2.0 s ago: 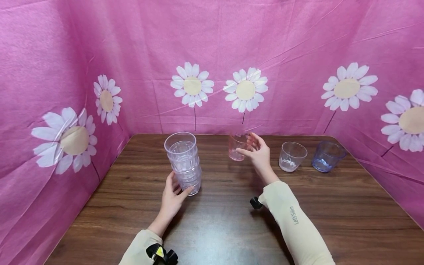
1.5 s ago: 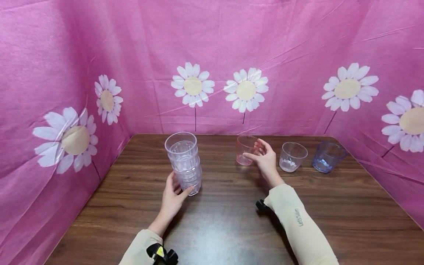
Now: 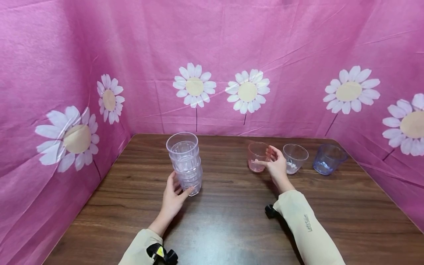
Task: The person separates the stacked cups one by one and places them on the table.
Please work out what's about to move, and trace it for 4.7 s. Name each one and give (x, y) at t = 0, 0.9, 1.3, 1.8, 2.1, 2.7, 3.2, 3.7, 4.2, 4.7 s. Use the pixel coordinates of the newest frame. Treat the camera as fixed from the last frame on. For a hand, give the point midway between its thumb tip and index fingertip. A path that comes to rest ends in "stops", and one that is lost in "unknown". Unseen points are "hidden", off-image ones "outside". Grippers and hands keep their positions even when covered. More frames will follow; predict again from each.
right hand: (268, 155) (270, 155) (270, 150) (264, 140) (255, 136) (230, 136) (207, 141) (194, 143) (190, 146) (189, 147)

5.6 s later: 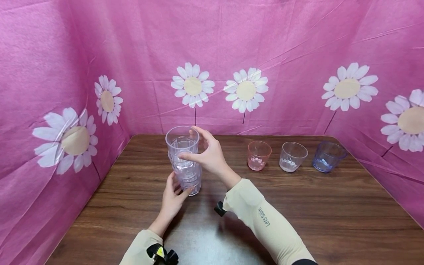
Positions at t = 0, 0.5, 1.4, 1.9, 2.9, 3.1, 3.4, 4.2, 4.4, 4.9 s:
pale lilac faceted cup: (183, 144) (186, 138) (210, 132) (221, 137) (224, 150) stops
right hand: (189, 142) (194, 135) (219, 128) (230, 133) (231, 147) (232, 149) (231, 150) (232, 152) (232, 152) (232, 148)

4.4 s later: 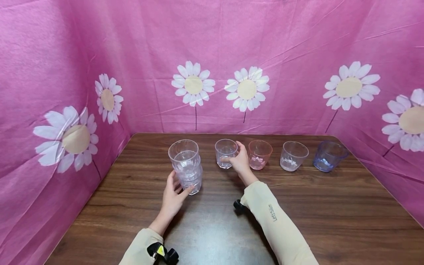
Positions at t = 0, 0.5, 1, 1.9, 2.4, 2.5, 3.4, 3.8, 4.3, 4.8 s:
clear plastic cup: (184, 157) (184, 157) (184, 157) (184, 157) (185, 157) (185, 157) (187, 149) (196, 144) (209, 145) (222, 151)
right hand: (233, 151) (233, 147) (227, 142) (198, 151) (191, 154) (191, 154) (195, 147) (204, 142) (218, 144) (231, 150)

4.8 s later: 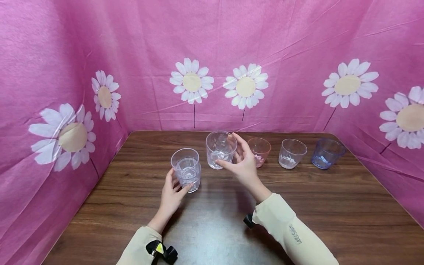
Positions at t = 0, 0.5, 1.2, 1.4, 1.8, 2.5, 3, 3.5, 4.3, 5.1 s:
clear plastic cup: (221, 149) (231, 157) (251, 166) (257, 168) (272, 172) (298, 176) (306, 178) stops
right hand: (230, 148) (240, 156) (261, 165) (266, 166) (280, 170) (308, 173) (317, 175) (320, 179) (324, 174) (291, 163)

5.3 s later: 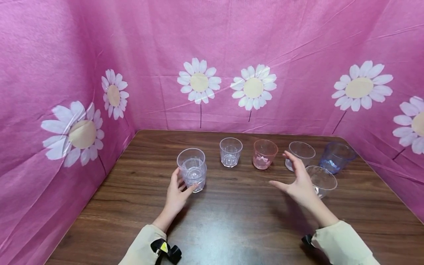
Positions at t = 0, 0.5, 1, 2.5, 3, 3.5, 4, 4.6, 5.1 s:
pale lilac faceted cup: (192, 165) (192, 165) (192, 165) (191, 164) (192, 162) (194, 159) (198, 154) (208, 157) (221, 161)
right hand: (283, 169) (249, 172) (224, 170) (197, 161) (197, 159) (199, 155) (204, 151) (215, 154) (228, 158)

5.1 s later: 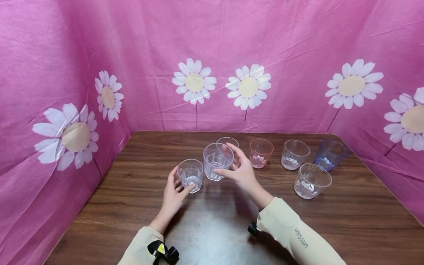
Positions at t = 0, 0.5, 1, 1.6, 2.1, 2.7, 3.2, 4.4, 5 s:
pale lilac faceted cup: (217, 161) (232, 170) (248, 177) (263, 179) (267, 179) stops
clear faceted cup: (190, 176) (190, 176) (190, 176) (190, 176) (191, 176) (191, 176) (191, 177) (203, 170) (219, 171)
right hand: (224, 158) (239, 167) (256, 174) (270, 176) (276, 177) (278, 177) (285, 177) (292, 188) (288, 194)

